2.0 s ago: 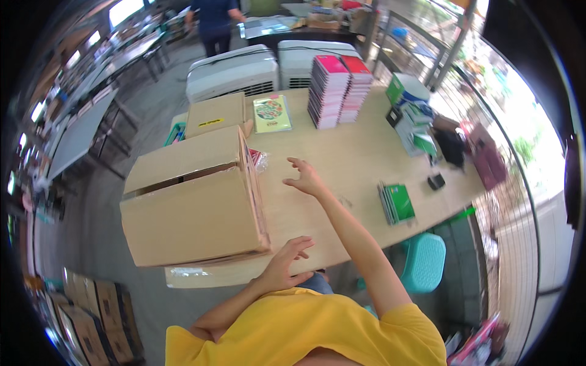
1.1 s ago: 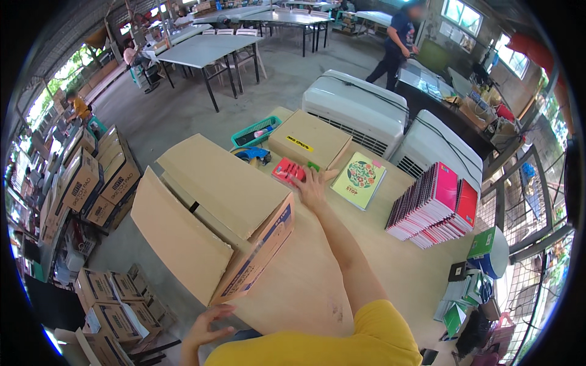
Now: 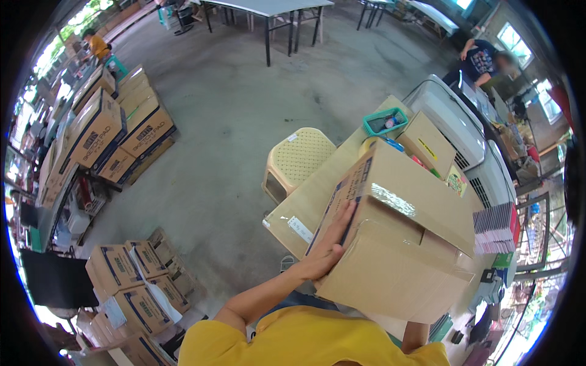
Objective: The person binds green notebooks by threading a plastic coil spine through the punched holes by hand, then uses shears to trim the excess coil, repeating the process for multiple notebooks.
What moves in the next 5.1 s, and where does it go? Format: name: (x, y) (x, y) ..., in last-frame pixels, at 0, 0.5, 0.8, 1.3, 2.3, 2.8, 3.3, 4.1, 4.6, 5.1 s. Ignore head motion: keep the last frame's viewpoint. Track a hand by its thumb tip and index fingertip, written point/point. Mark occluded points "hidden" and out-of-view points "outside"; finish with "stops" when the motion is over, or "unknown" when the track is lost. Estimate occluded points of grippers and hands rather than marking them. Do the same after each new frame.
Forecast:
large cardboard box: (394, 233) (373, 207) (372, 188) (376, 200) stops
stack of bound green notebooks: (440, 328) (440, 328) (440, 328) (440, 328) (432, 323) (437, 328) (437, 330) (418, 303) (429, 308) (429, 308)
left hand: (347, 250)/(354, 203) (293, 164)/(319, 161) (295, 129)/(318, 134) (210, 107)/(222, 88) (440, 316)/(433, 309) (423, 342)/(420, 340) (420, 347)/(420, 345) (416, 297)/(414, 286) (426, 288)/(419, 268) (465, 314)/(475, 297)

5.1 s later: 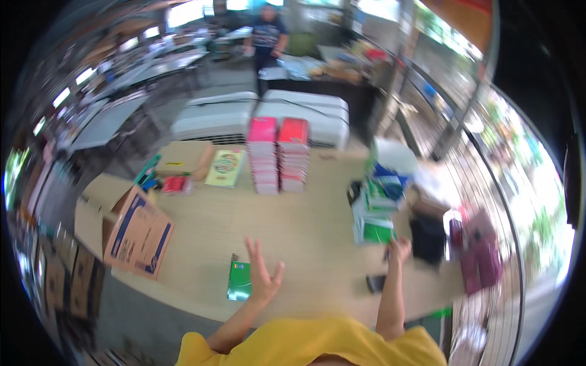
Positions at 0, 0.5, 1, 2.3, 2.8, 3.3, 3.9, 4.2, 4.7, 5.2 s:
small green notebook: (377, 231) (377, 231) (377, 231) (377, 231) (377, 231) (377, 231) (367, 229) (368, 230) (357, 275) (363, 274)
left hand: (282, 265)/(256, 241) (311, 281)/(287, 261) (292, 315)/(267, 300) unknown
right hand: (390, 238)/(399, 237) (386, 238)/(391, 238) (373, 266)/(385, 256) (390, 283)/(385, 275) (462, 264)/(449, 261) (468, 354)/(486, 353) (401, 271)/(401, 266) (397, 260)/(399, 249) (364, 270)/(364, 265) (376, 262)/(369, 263)

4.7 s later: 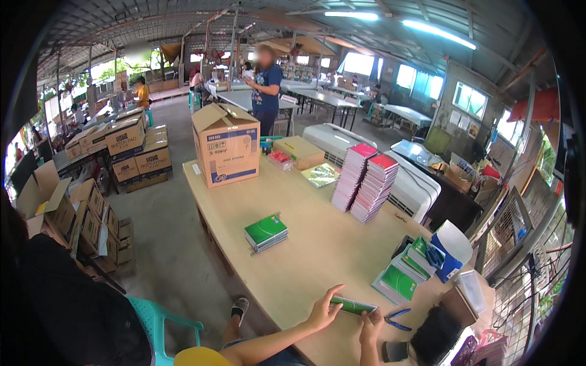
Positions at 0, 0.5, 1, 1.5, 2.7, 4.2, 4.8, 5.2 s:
dark curved rubber pad: (396, 351) (396, 351) (396, 351) (397, 347) (381, 319) (381, 319) (387, 317) (380, 334)
small green notebook: (353, 306) (358, 310) (359, 314) (354, 313) (361, 329) (358, 328) (353, 327) (351, 326)
black plastic coil: hidden hidden hidden hidden outside (390, 349) (380, 348) (373, 354)
left hand: (342, 307)/(342, 285) (350, 309)/(357, 297) (354, 316)/(358, 306) (346, 312)/(347, 307) (357, 329)/(358, 322) (361, 331)/(356, 321) (357, 334)/(351, 319) (356, 334)/(349, 316)
right hand: (362, 314)/(366, 308) (378, 310)/(372, 308) (380, 315)/(378, 311) (384, 339)/(404, 331) (395, 360)/(402, 356) (373, 339)/(378, 335) (378, 331)/(378, 318) (377, 334)/(374, 331)

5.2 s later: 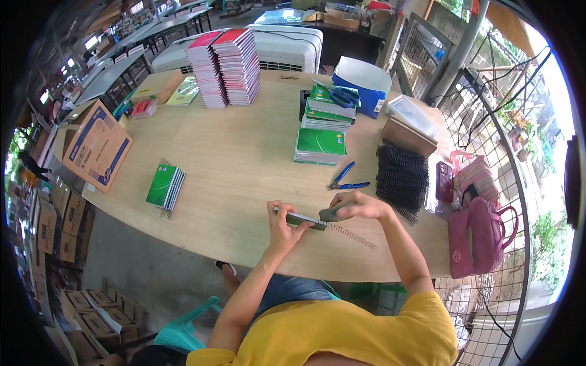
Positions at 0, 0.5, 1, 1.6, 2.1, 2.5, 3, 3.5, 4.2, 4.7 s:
dark curved rubber pad: (336, 213) (329, 208) (328, 204) (314, 204) (302, 206) stops
blue-handled cutters: (344, 180) (344, 180) (344, 180) (344, 180) (344, 180) (332, 183) (317, 192) (298, 200) (330, 182) (339, 183)
small green notebook: (301, 220) (307, 220) (311, 220) (312, 223) (308, 223) (305, 225) (302, 223) (299, 228) (256, 212) (160, 173)
black plastic coil: (348, 233) (339, 230) (334, 220) (323, 223) (314, 219) (311, 215) (308, 211) (306, 217) (257, 208) (152, 158)
left hand: (315, 223)/(293, 210) (320, 226)/(299, 212) (293, 214)/(285, 202) (290, 214)/(287, 206) (286, 215)/(279, 200) (285, 215)/(274, 190) (284, 211)/(271, 186) (282, 212)/(269, 187) (233, 200)/(235, 192) (137, 178)/(137, 176)
right hand: (336, 212)/(332, 207) (330, 213)/(329, 209) (326, 208)/(321, 205) (316, 208)/(315, 206) (322, 201)/(320, 184) (342, 196)/(342, 173) (320, 203)/(316, 180) (315, 206)/(295, 189) (330, 191)/(332, 177) (340, 190)/(345, 172)

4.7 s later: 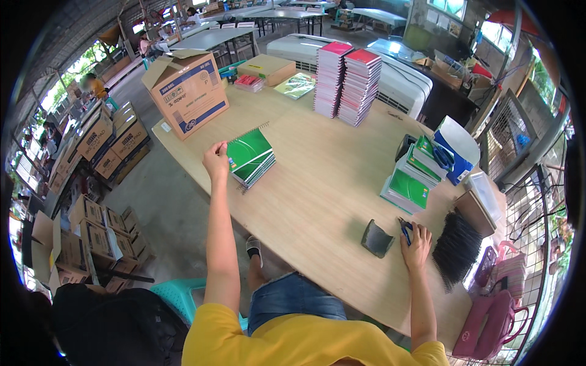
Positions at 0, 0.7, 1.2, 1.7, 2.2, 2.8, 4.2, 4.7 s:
dark curved rubber pad: (377, 239) (387, 233) (393, 235) stops
small green notebook: (408, 188) (408, 188) (406, 186) (403, 235) (378, 254) stops
black plastic coil: (247, 133) (240, 150) (245, 152) stops
black plastic coil: hidden hidden hidden hidden hidden (438, 276) (414, 270) (409, 268)
left hand: (225, 144)/(225, 142) (225, 160)/(220, 155) (391, 181)/(381, 181) (394, 216)/(406, 207) (371, 252)/(373, 242) (377, 257)/(371, 246) stops
right hand: (403, 237)/(414, 223) (377, 248)/(384, 231) (390, 246)/(397, 238) (408, 235)/(412, 217) (379, 262)/(386, 260) (426, 270)/(428, 263) (395, 267)/(400, 260) (394, 263)/(398, 260)

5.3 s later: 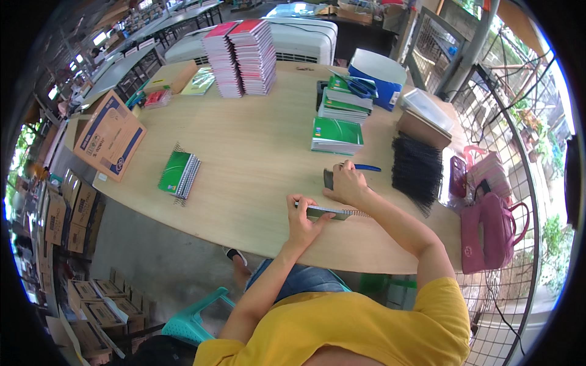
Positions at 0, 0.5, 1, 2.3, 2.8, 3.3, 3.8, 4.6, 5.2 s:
dark curved rubber pad: (332, 180) (357, 200) (339, 203) (322, 191) stops
blue-handled cutters: (363, 168) (363, 168) (363, 168) (363, 168) (342, 183) (337, 178) (336, 193) (359, 186) (369, 186)
small green notebook: (323, 212) (320, 211) (327, 214) (329, 217) (326, 214) (325, 218) (327, 214) (182, 176) (179, 171)
black plastic coil: (361, 213) (361, 213) (350, 219) (335, 208) (333, 205) (332, 207) (335, 202) (189, 179) (190, 177)
left hand: (332, 215)/(311, 204) (330, 212)/(309, 198) (334, 215)/(313, 200) (310, 205)/(299, 185) (311, 200)/(298, 172) (312, 201)/(299, 172) (309, 196)/(300, 176) (188, 148)/(191, 153) (158, 153)/(163, 152)
right hand: (325, 192)/(343, 174) (361, 198)/(347, 201) (349, 198)/(340, 199) (350, 178)/(354, 157) (345, 191)/(340, 170) (341, 191)/(332, 182) (340, 199)/(338, 187) (362, 193)/(364, 178) (327, 180)/(329, 161)

